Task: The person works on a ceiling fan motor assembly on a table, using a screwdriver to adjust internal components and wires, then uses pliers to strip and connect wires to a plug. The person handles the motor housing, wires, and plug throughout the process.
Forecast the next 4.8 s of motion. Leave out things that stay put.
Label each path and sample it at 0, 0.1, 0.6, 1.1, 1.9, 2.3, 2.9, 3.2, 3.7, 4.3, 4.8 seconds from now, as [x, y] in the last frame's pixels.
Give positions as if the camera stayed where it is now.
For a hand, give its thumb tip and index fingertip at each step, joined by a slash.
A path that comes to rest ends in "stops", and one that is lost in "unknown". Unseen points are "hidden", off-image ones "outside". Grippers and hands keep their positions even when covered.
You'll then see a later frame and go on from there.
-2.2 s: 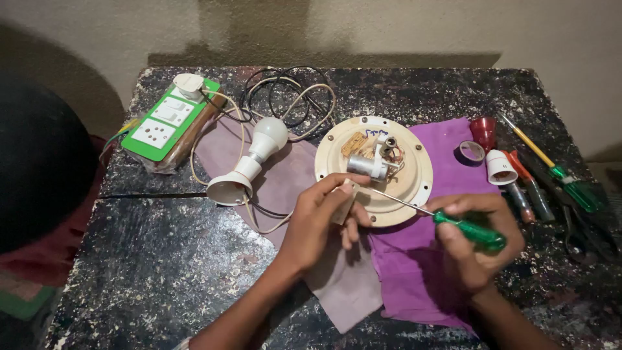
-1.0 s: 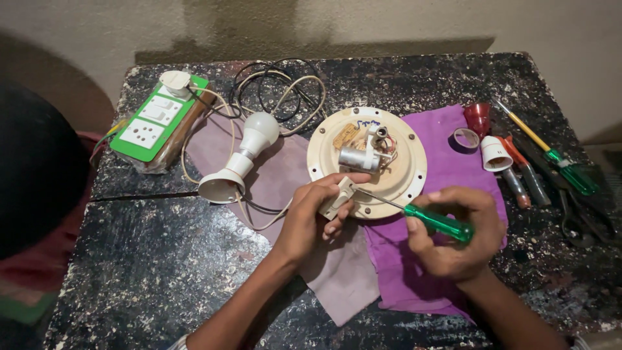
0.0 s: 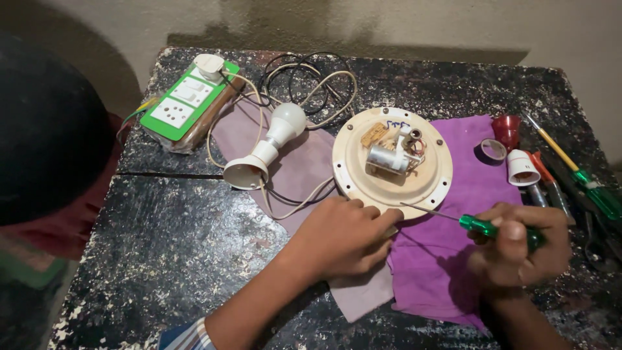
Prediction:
green-handled screwdriver: [473, 225] [469, 225] [453, 201] [358, 153] [375, 203] [406, 190] [404, 195] [407, 198] [407, 201] [420, 200] [416, 201]
small white switch: [391, 231] [386, 235] [373, 238] stops
white bulb in wired lamp holder: [265, 151] [265, 151] [269, 144] [297, 139] [346, 148] [353, 140] [355, 142] [352, 138] [355, 141] [352, 147] [351, 146]
left hand: [389, 247]/[386, 223] [393, 252]/[384, 218] [271, 164]/[263, 132] [298, 144]/[298, 127] [314, 167]/[349, 134] [331, 166]/[362, 128] [338, 171]/[365, 136] [345, 179]/[369, 142] [351, 182]/[374, 145] [356, 199]/[374, 149] [360, 197]/[378, 149]
right hand: [517, 219]/[504, 218] [510, 216]/[500, 216] [485, 209]/[487, 189] [364, 170]/[368, 161] [323, 215]/[347, 197] [355, 188]/[380, 164] [364, 187]/[372, 173] [370, 188]/[377, 167] [379, 187]/[382, 167] [387, 184]/[388, 166] [386, 186]/[380, 170]

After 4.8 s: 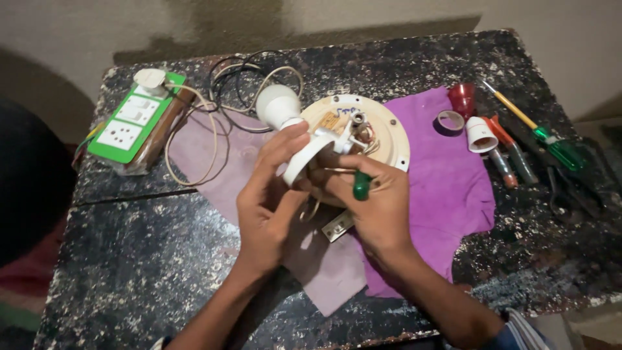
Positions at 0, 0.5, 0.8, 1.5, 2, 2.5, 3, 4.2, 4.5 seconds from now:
green-handled screwdriver: [362, 184] [361, 189] [364, 186] [363, 200] [360, 206] [365, 204] [361, 202] [373, 195] [361, 185]
white bulb in wired lamp holder: [297, 138] [302, 143] [301, 146] [271, 142] [266, 142] [264, 141] [266, 137] [263, 137] [258, 133]
left hand: [300, 191]/[306, 138] [298, 190]/[308, 143] [314, 197]/[304, 141] [300, 192]/[271, 124] [293, 191]/[277, 135] [290, 189]/[277, 136] [292, 187]/[282, 136] [288, 187]/[286, 136] [281, 193]/[292, 133]
right hand: [329, 174]/[322, 159] [326, 176]/[327, 159] [323, 178]/[333, 161] [378, 188]/[374, 170] [353, 192]/[354, 180] [361, 189]/[361, 178] [358, 186]/[353, 179] [347, 175]/[375, 156] [337, 175]/[352, 166]

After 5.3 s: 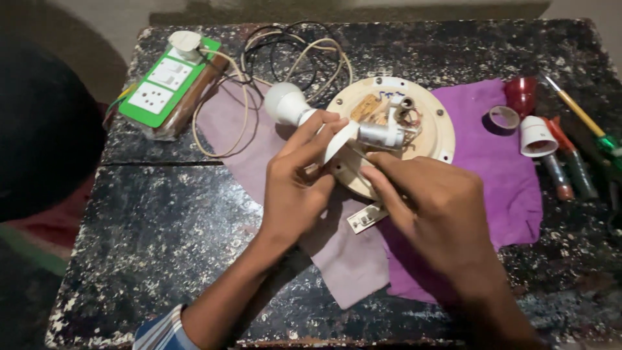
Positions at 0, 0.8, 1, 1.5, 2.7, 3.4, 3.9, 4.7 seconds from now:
green-handled screwdriver: [367, 157] [384, 172] [378, 171] [356, 156] [353, 161] [361, 163] [349, 154] [358, 160]
white bulb in wired lamp holder: [313, 122] [320, 129] [318, 131] [318, 129] [315, 132] [318, 131] [320, 131] [314, 135]
right hand: [368, 176]/[373, 156] [369, 170]/[378, 160] [366, 166]/[373, 158] [364, 172]/[368, 157] [358, 173]/[362, 161] [358, 168]/[360, 158] [392, 164]/[371, 145] [370, 166]/[369, 179]

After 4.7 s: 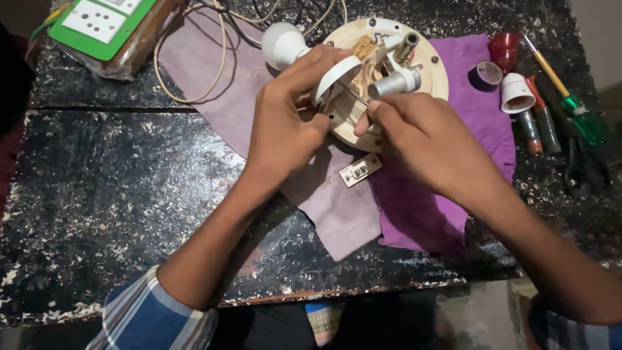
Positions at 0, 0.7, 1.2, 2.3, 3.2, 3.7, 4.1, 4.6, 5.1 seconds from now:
green-handled screwdriver: [362, 101] [362, 93] [351, 85] [422, 95] [410, 119] [394, 130] [379, 146] [387, 136] [394, 137]
white bulb in wired lamp holder: [315, 68] [314, 70] [308, 63] [320, 57] [310, 55] [328, 42] [366, 39] [365, 56] [397, 60]
left hand: [315, 120]/[346, 52] [317, 119]/[351, 55] [319, 117]/[350, 55] [325, 103]/[330, 49] [292, 95]/[293, 55] [289, 106]/[296, 45] [313, 123]/[344, 55] [320, 131]/[359, 57] [314, 151]/[375, 41]
right hand: [378, 106]/[370, 123] [394, 119]/[377, 84] [383, 125]/[365, 90] [416, 96]/[416, 89] [395, 110]/[394, 97] [380, 123]/[379, 113] [353, 144]/[352, 135] [357, 128]/[353, 117] [362, 128]/[359, 113]

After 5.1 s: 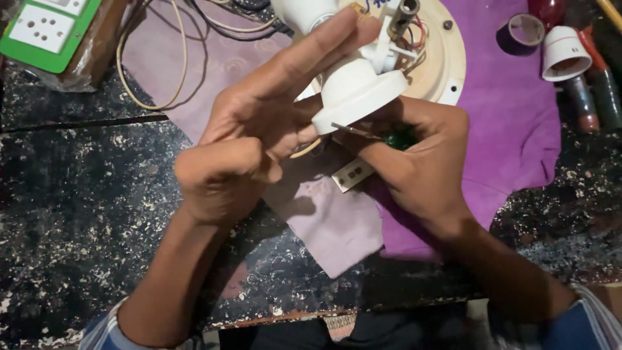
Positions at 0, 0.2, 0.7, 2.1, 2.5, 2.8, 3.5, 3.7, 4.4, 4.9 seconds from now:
green-handled screwdriver: [389, 140] [381, 140] [412, 120] [485, 60] [457, 57] [481, 35] [474, 67] [501, 69] [521, 53] [558, 82]
white bulb in wired lamp holder: [342, 64] [345, 63] [329, 51] [183, 34] [183, 30] [174, 37] stops
ceiling fan motor assembly with capacitor: [389, 53] [389, 53] [389, 53] [389, 53] [389, 53] [389, 53] [381, 61] [374, 62] [372, 54] [373, 64]
left hand: [263, 184]/[342, 21] [265, 174]/[324, 25] [267, 145]/[294, 13] [168, 26]/[176, 15] [186, 34]/[195, 26] [225, 41]/[229, 31] [383, 65]/outside [345, 56]/[334, 8] [372, 85]/outside [373, 108]/[369, 60]
right hand: [349, 131]/[343, 112] [351, 137]/[343, 110] [382, 105]/[368, 131] [530, 38]/[466, 38] [474, 59]/[475, 25] [482, 44]/[492, 14] [405, 92]/[495, 31] [399, 92]/[521, 30] [543, 48]/[506, 53] [549, 56]/[523, 59]

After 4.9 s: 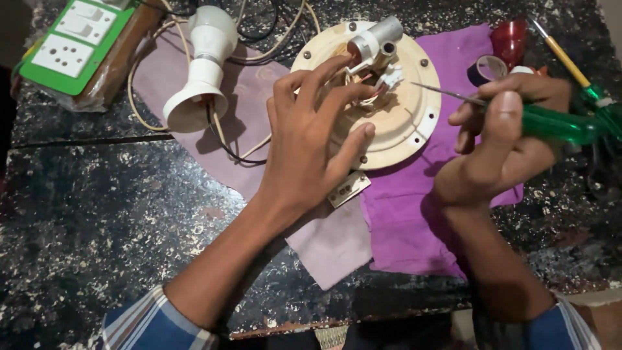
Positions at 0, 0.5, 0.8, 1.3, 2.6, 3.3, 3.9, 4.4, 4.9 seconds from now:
green-handled screwdriver: [520, 115] [500, 115] [491, 99] [490, 81] [456, 126] [445, 131] [433, 146] [436, 142] [462, 129]
left hand: [368, 132]/[365, 92] [378, 152]/[367, 75] [375, 153]/[374, 78] [376, 142]/[349, 51] [376, 155]/[370, 66] [370, 134]/[359, 58] [369, 135]/[345, 56] [367, 135]/[337, 55] [380, 152]/[308, 47]
right hand: [511, 94]/[491, 95] [491, 95]/[467, 100] [507, 86]/[479, 91] [510, 69]/[471, 80] [473, 123]/[438, 116] [458, 133]/[445, 113] [430, 148]/[424, 125] [425, 154]/[434, 126] [456, 126]/[456, 115]

